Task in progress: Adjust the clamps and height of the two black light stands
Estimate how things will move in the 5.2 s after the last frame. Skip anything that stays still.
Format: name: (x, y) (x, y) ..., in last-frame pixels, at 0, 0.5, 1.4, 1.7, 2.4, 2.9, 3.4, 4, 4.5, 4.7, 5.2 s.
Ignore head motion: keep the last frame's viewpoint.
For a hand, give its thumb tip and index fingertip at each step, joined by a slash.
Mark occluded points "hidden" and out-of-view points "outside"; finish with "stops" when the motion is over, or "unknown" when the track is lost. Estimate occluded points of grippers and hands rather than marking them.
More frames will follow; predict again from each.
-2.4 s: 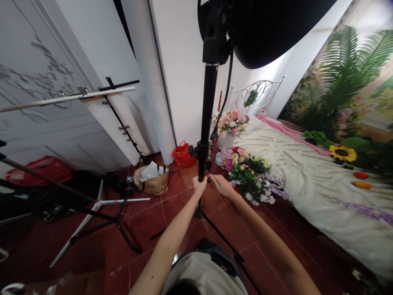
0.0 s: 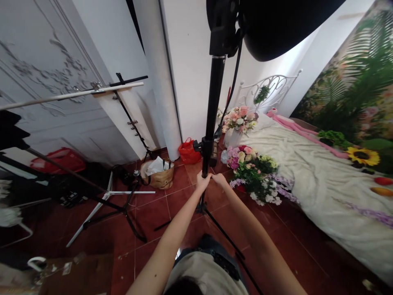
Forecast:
black light stand with dome reflector lamp: (208, 144) (207, 144) (206, 141) (199, 145) (192, 165) (236, 188) hidden hidden hidden hidden hidden
left hand: (211, 174)/(209, 176) (211, 175)/(209, 176) (212, 175)/(209, 178) (212, 175)/(210, 178) (212, 176)/(210, 178) (214, 179)/(207, 178) outside unknown

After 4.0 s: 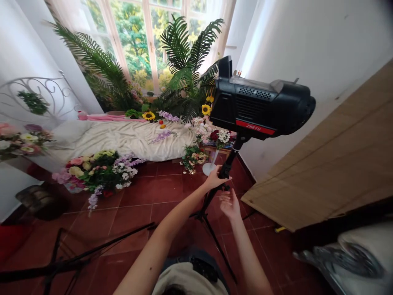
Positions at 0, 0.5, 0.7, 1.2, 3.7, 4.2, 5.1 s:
black light stand with ZHEYU LED light: (225, 170) (228, 168) (229, 168) (228, 168) (239, 146) (240, 143) (238, 147)
left hand: (231, 180)/(228, 171) (233, 172)/(227, 178) (232, 171)/(226, 179) stops
right hand: (230, 191)/(229, 196) (229, 187)/(229, 188) stops

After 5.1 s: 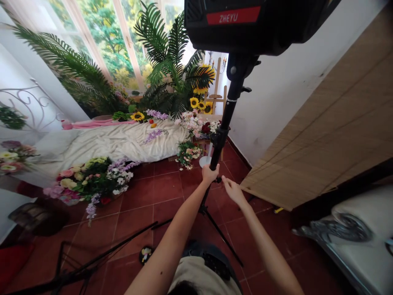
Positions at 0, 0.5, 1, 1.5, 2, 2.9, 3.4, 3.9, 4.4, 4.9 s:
left hand: (219, 165)/(217, 172) (220, 165)/(218, 171) (219, 165)/(217, 172) (220, 166)/(217, 172) (221, 167)/(217, 167) (220, 167)/(217, 168) (219, 167)/(217, 167) (219, 167)/(216, 164) (215, 181)/(211, 176) outside
right hand: (223, 178)/(223, 185) (215, 186)/(215, 189) (222, 178)/(217, 184) (220, 179)/(218, 184) (218, 180)/(219, 183) (219, 179)/(218, 180) (219, 178)/(218, 181) (220, 176)/(219, 186) (220, 176)/(218, 185) (166, 223)/(168, 231)

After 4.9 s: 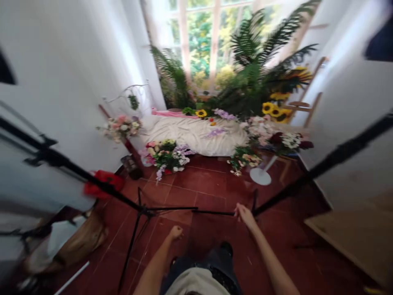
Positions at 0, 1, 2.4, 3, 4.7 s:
black light stand with dome reflector lamp: (49, 155) (49, 155) (59, 163) (58, 163) (54, 163)
left hand: (186, 230)/(183, 232) (94, 193)/(86, 191) (99, 182)/(101, 186) (98, 182)/(101, 186) (90, 176)/(91, 181)
right hand: (239, 204)/(236, 212) (113, 197)/(113, 195) (104, 184)/(101, 184) stops

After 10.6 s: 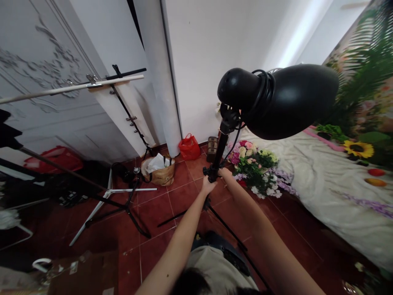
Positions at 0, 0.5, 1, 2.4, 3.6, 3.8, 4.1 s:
right hand: (213, 168)/(216, 170) (220, 177)/(216, 184) (259, 240)/(256, 235) unknown

